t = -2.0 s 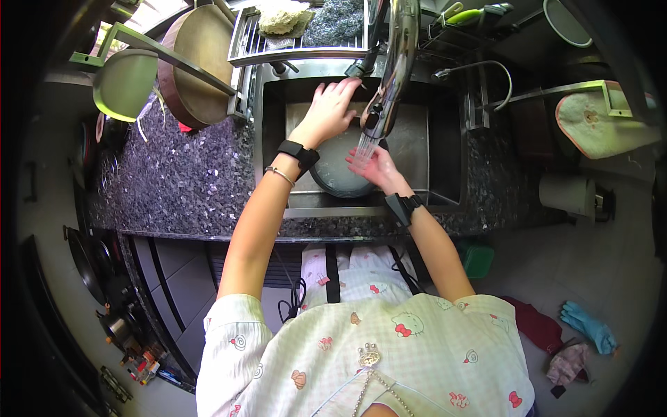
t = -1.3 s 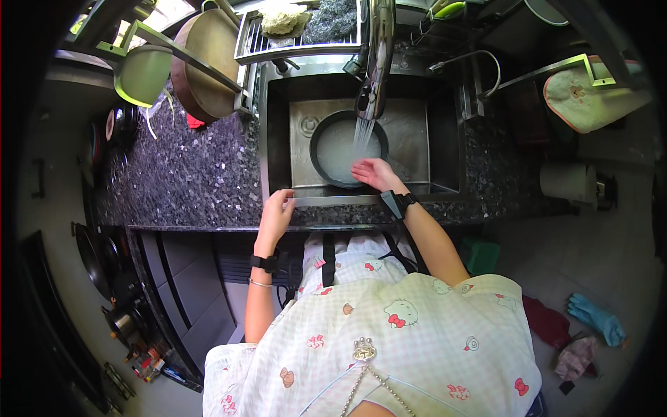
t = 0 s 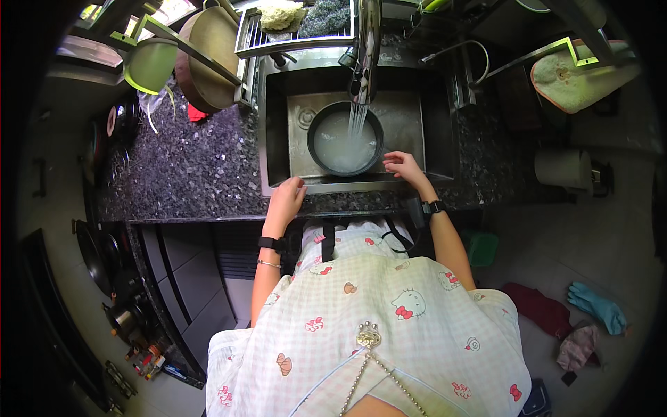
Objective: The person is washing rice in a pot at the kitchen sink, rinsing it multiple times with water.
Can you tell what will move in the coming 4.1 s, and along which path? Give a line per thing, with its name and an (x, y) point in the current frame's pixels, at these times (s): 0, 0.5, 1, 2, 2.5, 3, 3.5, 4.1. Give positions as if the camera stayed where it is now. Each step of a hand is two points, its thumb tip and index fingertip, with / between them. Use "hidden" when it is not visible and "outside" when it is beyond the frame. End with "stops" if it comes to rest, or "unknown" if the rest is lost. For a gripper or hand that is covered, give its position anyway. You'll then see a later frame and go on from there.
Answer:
left hand: (305, 187)/(300, 184) (302, 189)/(298, 186) (303, 190)/(299, 188) (313, 168)/(311, 164) (363, 73)/(360, 74) (319, 127)/(310, 122) (350, 148)/(341, 149) (306, 144)/(306, 141)
right hand: (384, 169)/(382, 154) (413, 172)/(416, 167) (410, 168)/(410, 158) (411, 171)/(408, 166) (413, 168)/(411, 165) (376, 152)/(383, 149) (376, 154)/(378, 150) (374, 151)/(377, 148)

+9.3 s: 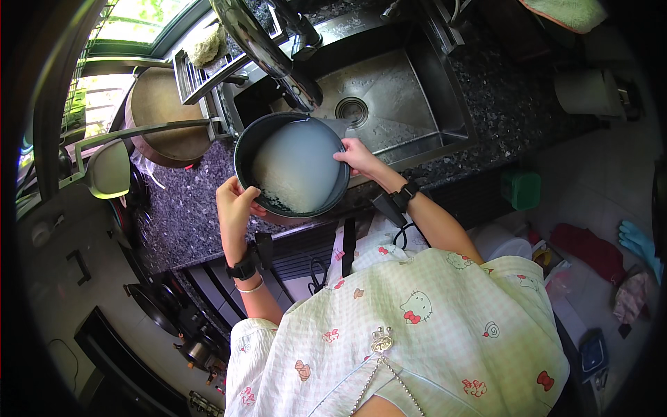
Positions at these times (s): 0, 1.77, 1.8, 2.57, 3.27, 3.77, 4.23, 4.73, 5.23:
dark round rice pot: (292, 167) (280, 164) (281, 164) (285, 159) (291, 155) (293, 151) stops
left hand: (256, 188)/(251, 190) (247, 186)/(238, 192) (247, 186)/(238, 192) (251, 179)/(241, 188) (259, 172)/(246, 180) (261, 167)/(248, 175) (262, 162)/(249, 170) (264, 159)/(251, 167) (265, 158)/(254, 165)

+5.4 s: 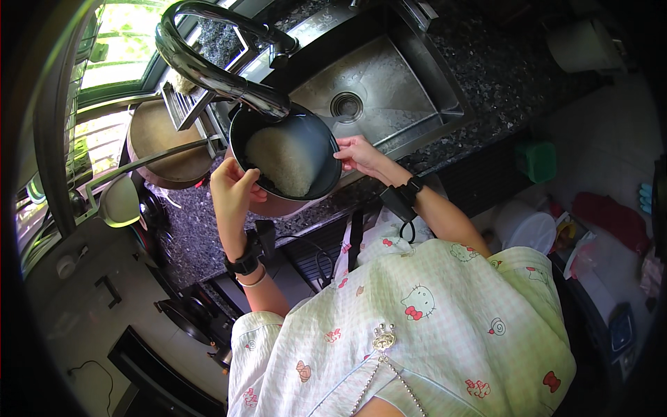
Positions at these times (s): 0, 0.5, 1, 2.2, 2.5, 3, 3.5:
dark round rice pot: (286, 154) (286, 153) (287, 152) (295, 142) stops
left hand: (257, 166)/(246, 176) (258, 164)/(248, 175) (259, 162)/(248, 173) (269, 146)/(260, 157) stops

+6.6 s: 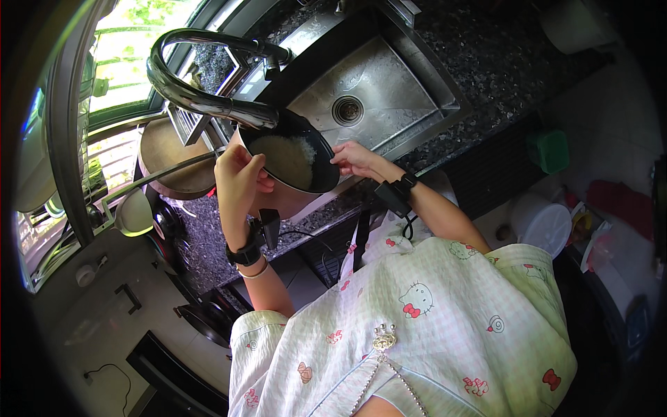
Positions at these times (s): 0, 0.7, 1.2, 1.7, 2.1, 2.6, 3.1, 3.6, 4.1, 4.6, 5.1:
dark round rice pot: (289, 156) (288, 155) (288, 155) (287, 155) (285, 149) (355, 105) (370, 90) (359, 108) (331, 121) (306, 133) (306, 133)
chrome pull-out faucet spray head: (253, 115) (253, 115) (253, 115) (253, 115) (253, 115) (253, 115) (253, 115) (253, 115) (253, 115) (256, 110) (295, 104)
left hand: (260, 155)/(256, 166) (260, 152)/(256, 164) (259, 152)/(255, 164) (258, 152)/(254, 163) (250, 162)/(244, 170) (329, 135)/(326, 136) (345, 112)/(343, 110) (334, 140)/(334, 136) (321, 147)/(318, 148) (277, 109)/(250, 92) (313, 109)/(302, 92)
right hand: (330, 161)/(328, 158) (330, 159)/(330, 156) (330, 161)/(335, 155) (328, 161)/(333, 156) (337, 152)/(335, 150) (398, 97)/(397, 91) (411, 91)/(414, 89) (389, 108)/(392, 100) (371, 93)/(366, 86) (322, 92)/(298, 83) (387, 96)/(376, 100)

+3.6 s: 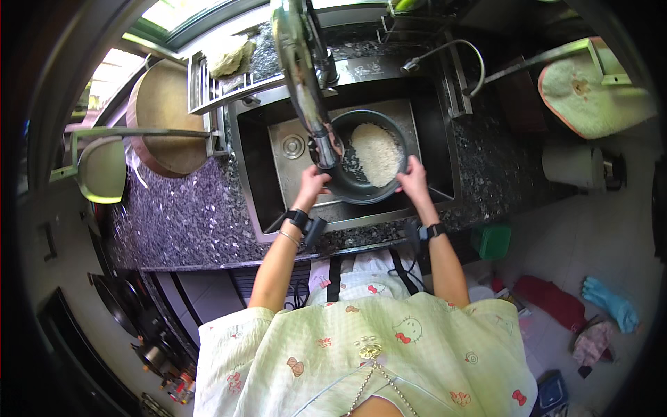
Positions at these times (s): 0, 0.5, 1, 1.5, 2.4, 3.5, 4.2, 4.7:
dark round rice pot: (362, 156) (329, 155) (328, 170) stops
chrome pull-out faucet spray head: (326, 144) (326, 144) (321, 135) (334, 138) (323, 138) (337, 125) (320, 144) (331, 133)
left hand: (324, 175)/(325, 171) (311, 177)/(304, 175) (336, 144)/(321, 111) (345, 149)/(344, 129) (334, 148)/(333, 127) (351, 134)/(348, 113) (329, 153)/(327, 132) (341, 147)/(340, 123)
right hand: (392, 172)/(399, 166) (379, 148)/(377, 140) (352, 134)/(335, 113) (401, 164)/(389, 162) (342, 134)/(327, 135) (402, 182)/(397, 183) (404, 175)/(399, 172) (405, 178)/(400, 175)

